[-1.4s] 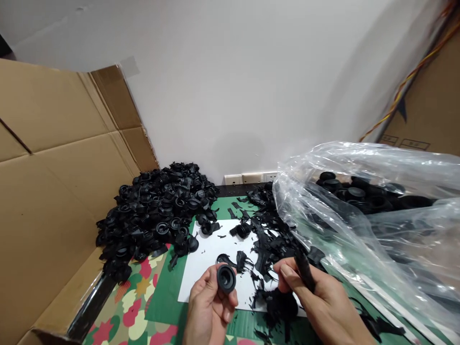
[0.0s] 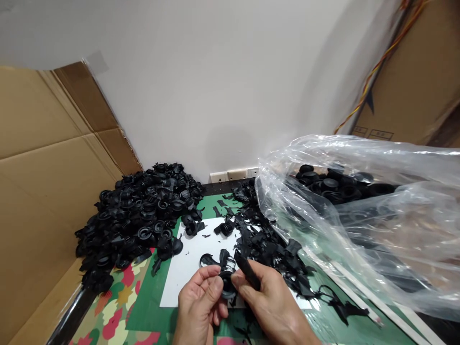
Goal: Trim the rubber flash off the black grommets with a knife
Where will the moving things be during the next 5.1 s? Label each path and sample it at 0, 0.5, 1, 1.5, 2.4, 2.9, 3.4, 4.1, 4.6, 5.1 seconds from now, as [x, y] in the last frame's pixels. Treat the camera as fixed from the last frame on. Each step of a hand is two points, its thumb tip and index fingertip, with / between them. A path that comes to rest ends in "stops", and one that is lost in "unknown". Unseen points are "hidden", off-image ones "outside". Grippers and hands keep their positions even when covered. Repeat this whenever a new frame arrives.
black ribbed rubber grommet: [226, 282] [226, 284] [222, 281] [225, 282] [217, 280] [219, 285] [220, 287] [217, 282] [219, 283] [219, 287]
black-handled trimming tool: [249, 273] [254, 274] [244, 290] [244, 281] [282, 251] [237, 284] [232, 285] [260, 265] [261, 272] [235, 281]
left hand: [222, 274]/[219, 271] [223, 272]/[218, 269] [221, 266]/[213, 266] [227, 272]/[213, 262] [211, 268]/[204, 265] [214, 273]/[206, 267] [223, 279]/[209, 264] [211, 270]/[204, 266] [213, 272]/[204, 266] [216, 276]/[208, 267]
right hand: [236, 274]/[239, 287] [236, 274]/[238, 282] [241, 283]/[230, 292] [237, 279]/[240, 303] [255, 253]/[263, 268] [223, 283]/[233, 301] [232, 286]/[233, 301] [248, 267]/[254, 280] [242, 271]/[249, 287] [223, 281]/[230, 300]

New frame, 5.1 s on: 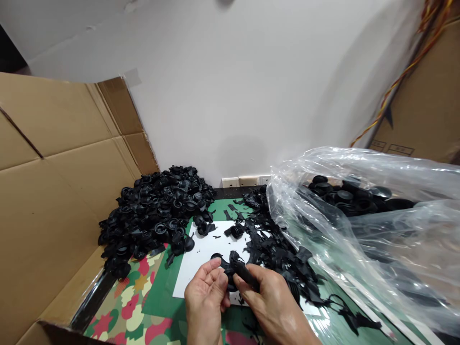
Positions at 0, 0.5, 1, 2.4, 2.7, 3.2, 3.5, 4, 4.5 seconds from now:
black ribbed rubber grommet: [231, 279] [231, 283] [228, 275] [231, 279] [231, 285] [230, 274] [228, 273] [239, 274] [238, 283]
black-handled trimming tool: [247, 275] [240, 280] [260, 266] [245, 276] [236, 281] [258, 261] [276, 254] [266, 276] [266, 272]
left hand: [229, 267]/[220, 260] [234, 276]/[220, 257] [226, 265]/[220, 267] [230, 266]/[224, 262] [235, 272]/[225, 260] [226, 263]/[220, 262] [224, 261]/[219, 262] [245, 290]/[237, 262] [243, 291]/[236, 272]
right hand: [235, 274]/[241, 292] [243, 286]/[245, 297] [248, 271]/[251, 279] [237, 277]/[244, 293] [244, 287]/[241, 290] [246, 264]/[248, 273] [253, 254]/[259, 269] [242, 275]/[242, 287] [243, 274]/[255, 297]

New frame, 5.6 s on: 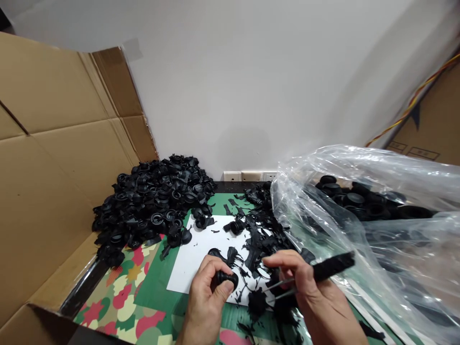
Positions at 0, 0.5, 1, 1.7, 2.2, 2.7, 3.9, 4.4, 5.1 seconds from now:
black ribbed rubber grommet: [225, 282] [232, 286] [234, 286] [245, 307] [234, 285] [238, 285] [237, 287] [235, 287] [241, 294]
black-handled trimming tool: [316, 273] [308, 288] [295, 283] [331, 283] [286, 278] [276, 278] [275, 278] [273, 279] [304, 296]
left hand: [231, 279]/[234, 277] [236, 282]/[239, 280] [239, 286]/[242, 283] [253, 297]/[251, 302] [241, 285]/[239, 280] [245, 288]/[239, 273] [240, 286]/[232, 274] [237, 289]/[234, 277] [247, 297]/[246, 288]
right hand: [294, 262]/[269, 267] [262, 284]/[258, 280] [254, 285]/[252, 284] [285, 264]/[282, 266] [255, 279]/[257, 294] [245, 282]/[250, 297] [245, 285]/[247, 298] [245, 284]/[246, 298] [263, 290]/[260, 289]

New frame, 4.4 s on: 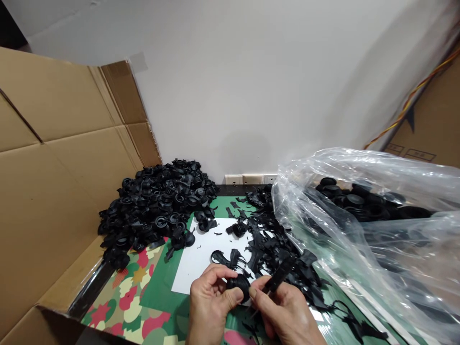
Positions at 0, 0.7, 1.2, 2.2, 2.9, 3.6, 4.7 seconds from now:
black ribbed rubber grommet: [239, 287] [244, 293] [246, 294] [238, 276] [247, 286] [242, 285] [239, 287]
black-handled trimming tool: [275, 279] [305, 293] [301, 290] [277, 291] [285, 281] [279, 275] [306, 287]
left hand: [241, 289]/[237, 277] [250, 296]/[249, 287] [251, 295]/[251, 290] [237, 263]/[239, 278] [260, 300]/[251, 271] [250, 282]/[242, 277] [250, 282]/[250, 287]
right hand: [248, 283]/[250, 298] [265, 288]/[262, 288] [262, 282]/[260, 295] [250, 295]/[249, 290] [255, 282]/[253, 293] [253, 279]/[256, 299] [269, 282]/[264, 282]

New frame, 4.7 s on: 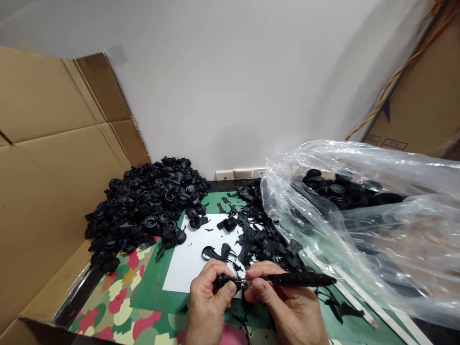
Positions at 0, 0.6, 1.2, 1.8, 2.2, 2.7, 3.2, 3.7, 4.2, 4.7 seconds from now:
black ribbed rubber grommet: [227, 284] [219, 270] [223, 253] [224, 253] [225, 255] [225, 254] [227, 252] [228, 251] [228, 252] [225, 256]
black-handled trimming tool: [289, 279] [288, 247] [275, 245] [277, 249] [277, 252] [270, 248] [244, 234] [248, 234] [248, 235] [246, 239]
left hand: [237, 277]/[238, 282] [231, 263]/[227, 264] [232, 250]/[228, 247] [233, 246]/[230, 247] [234, 249]/[231, 249] [231, 248]/[229, 248] [236, 250]/[230, 244] [232, 248]/[229, 242] [233, 254]/[227, 241] [228, 252]/[223, 246]
right hand: [253, 277]/[250, 277] [257, 239]/[253, 243] [245, 243]/[241, 246] [245, 246]/[242, 246] [244, 249]/[241, 250] [251, 251]/[250, 273] [233, 242]/[238, 256] [233, 241]/[236, 256] [235, 242]/[237, 255] [233, 246]/[235, 259]

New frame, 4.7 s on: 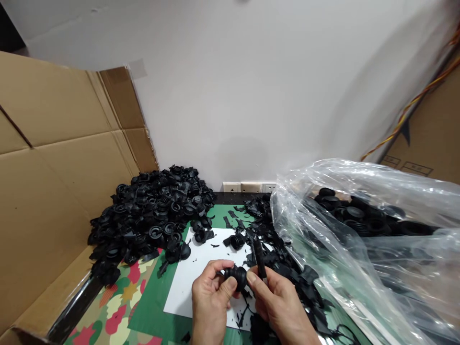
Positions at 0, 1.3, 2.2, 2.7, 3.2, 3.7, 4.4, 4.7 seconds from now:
black-handled trimming tool: [259, 261] [287, 277] [284, 268] [290, 276] [290, 284] [303, 254] [286, 269] [289, 280]
left hand: [239, 274]/[233, 265] [240, 285]/[240, 276] [240, 285]/[240, 277] [240, 284]/[241, 278] [243, 285]/[242, 280] [240, 286]/[238, 274] [242, 286]/[241, 275] [244, 284]/[241, 277]
right hand: [245, 268]/[245, 282] [255, 274]/[255, 272] [261, 266]/[257, 279] [255, 275]/[253, 275] [253, 281]/[251, 283] [269, 251]/[268, 251] [255, 272]/[253, 270] [252, 280]/[250, 284]

